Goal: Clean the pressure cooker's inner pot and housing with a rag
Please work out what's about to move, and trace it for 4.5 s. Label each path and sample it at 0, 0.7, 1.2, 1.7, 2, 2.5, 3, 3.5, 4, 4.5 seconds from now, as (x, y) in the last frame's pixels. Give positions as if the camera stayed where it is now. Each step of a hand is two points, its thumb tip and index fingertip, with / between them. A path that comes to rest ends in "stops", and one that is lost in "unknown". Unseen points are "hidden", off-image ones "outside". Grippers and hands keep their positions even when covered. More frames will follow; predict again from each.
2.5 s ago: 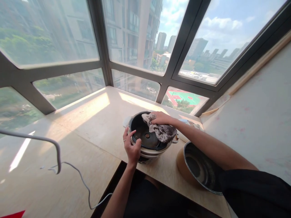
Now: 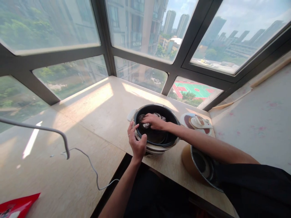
grey patterned rag: (152, 121) (145, 124) (146, 131) (155, 141) (138, 138) (141, 114) (163, 119) (169, 128) (170, 127) (169, 121)
white pressure cooker housing: (155, 129) (155, 131) (154, 132) (154, 131) (155, 132) (155, 132) (155, 132) (154, 133) (154, 134) (159, 137)
left hand: (143, 134)/(139, 126) (133, 131)/(132, 122) (122, 128)/(127, 121) (126, 117)/(128, 114) (120, 125)/(124, 121) (133, 132)/(126, 124) (140, 132)/(136, 122) stops
right hand: (149, 125)/(142, 126) (145, 121)/(140, 111) (152, 139)/(149, 137) (166, 143)/(154, 143) (140, 142)/(131, 136) (139, 108)/(137, 106) (167, 110)/(166, 107) (181, 126)/(179, 123) (184, 120)/(180, 113) (177, 106)/(174, 98)

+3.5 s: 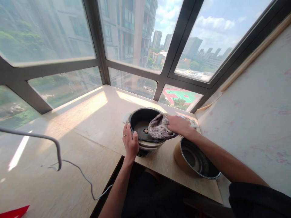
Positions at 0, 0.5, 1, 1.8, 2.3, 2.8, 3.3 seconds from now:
grey patterned rag: (160, 127) (161, 125) (158, 118) (153, 122) (142, 110) (152, 117) (150, 134)
white pressure cooker housing: (147, 131) (147, 131) (151, 133) (177, 136) (177, 136) (155, 131) (152, 130)
left hand: (135, 132)/(130, 124) (134, 132)/(130, 124) (133, 131)/(130, 124) (156, 124)/(150, 116) (143, 109)/(139, 101) (149, 116)/(151, 112) (154, 134)/(161, 134)
right hand: (169, 124)/(168, 123) (171, 119)/(168, 113) (163, 106)/(160, 100) (152, 112)/(150, 104) (164, 128)/(165, 116) (168, 129)/(165, 126) (168, 129)/(165, 128)

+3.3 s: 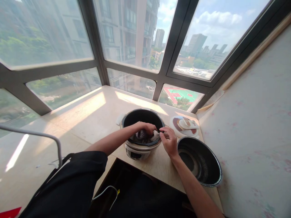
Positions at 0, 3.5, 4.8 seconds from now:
grey patterned rag: (145, 136) (134, 154) (164, 169)
left hand: (149, 136)/(157, 136) (142, 154)/(141, 152) (172, 173)/(176, 167)
right hand: (162, 132)/(160, 131) (163, 134)/(160, 132) (175, 182)/(166, 173)

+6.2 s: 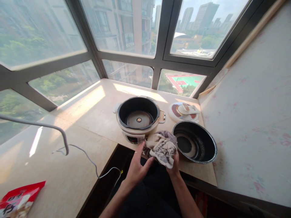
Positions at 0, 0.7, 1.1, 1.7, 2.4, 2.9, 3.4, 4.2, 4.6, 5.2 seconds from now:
grey patterned rag: (161, 148) (156, 151) (153, 148) (158, 140) (149, 148) (155, 147) (160, 136) (159, 120) (153, 131) (156, 140)
white pressure cooker housing: (138, 120) (138, 120) (138, 120) (138, 120) (138, 120) (138, 119) (138, 117) (134, 115) stops
left hand: (152, 158)/(146, 142) (156, 161)/(154, 148) (153, 153)/(149, 146) (158, 163)/(151, 139) (122, 127)/(114, 121) (132, 124)/(116, 116) (126, 118)/(113, 106) (118, 110)/(119, 97) (118, 106)/(114, 104) (146, 127)/(123, 127)
right hand: (168, 147)/(166, 144) (158, 151)/(156, 146) (160, 149)/(159, 142) (156, 143)/(157, 140) (151, 147)/(152, 140) (159, 142)/(162, 138) (164, 132)/(168, 126) (158, 118)/(162, 115) (149, 134)/(152, 130) (155, 139)/(159, 137)

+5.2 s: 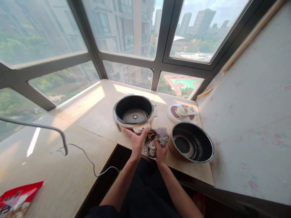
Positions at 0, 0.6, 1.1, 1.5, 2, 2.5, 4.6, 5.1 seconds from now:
grey patterned rag: (156, 140) (156, 132) (163, 123) (161, 118) (157, 128) (154, 140) (140, 100) (136, 115)
white pressure cooker housing: (135, 116) (135, 117) (138, 118) (135, 118) (133, 122) (133, 122) (120, 120) (111, 119)
left hand: (146, 127)/(123, 128) (142, 124)/(121, 128) (136, 128)/(127, 118) (121, 126)/(121, 115) (109, 121)/(116, 109) (124, 128)/(115, 123) (110, 126)/(92, 127) (88, 119)/(84, 111)
right hand: (155, 140)/(158, 137) (151, 133)/(154, 131) (160, 121)/(162, 120) (158, 118)/(160, 117) (154, 127)/(156, 126) (151, 139)/(153, 136) (133, 99)/(135, 98) (132, 112)/(133, 112)

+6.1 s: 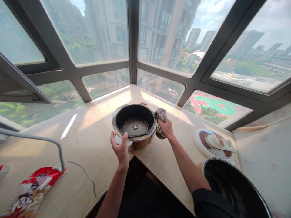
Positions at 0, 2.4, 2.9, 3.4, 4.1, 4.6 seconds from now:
grey patterned rag: (161, 121) (175, 144) (159, 161) (162, 160) (168, 158) (150, 152)
white pressure cooker housing: (135, 127) (149, 132) stops
left hand: (125, 132)/(113, 131) (132, 113)/(133, 112) (132, 111)/(134, 112) (130, 112)/(133, 112) (127, 143)/(128, 141) (137, 151)/(138, 148)
right hand: (158, 119)/(159, 121) (177, 136)/(174, 138) (151, 160)/(152, 161) unknown

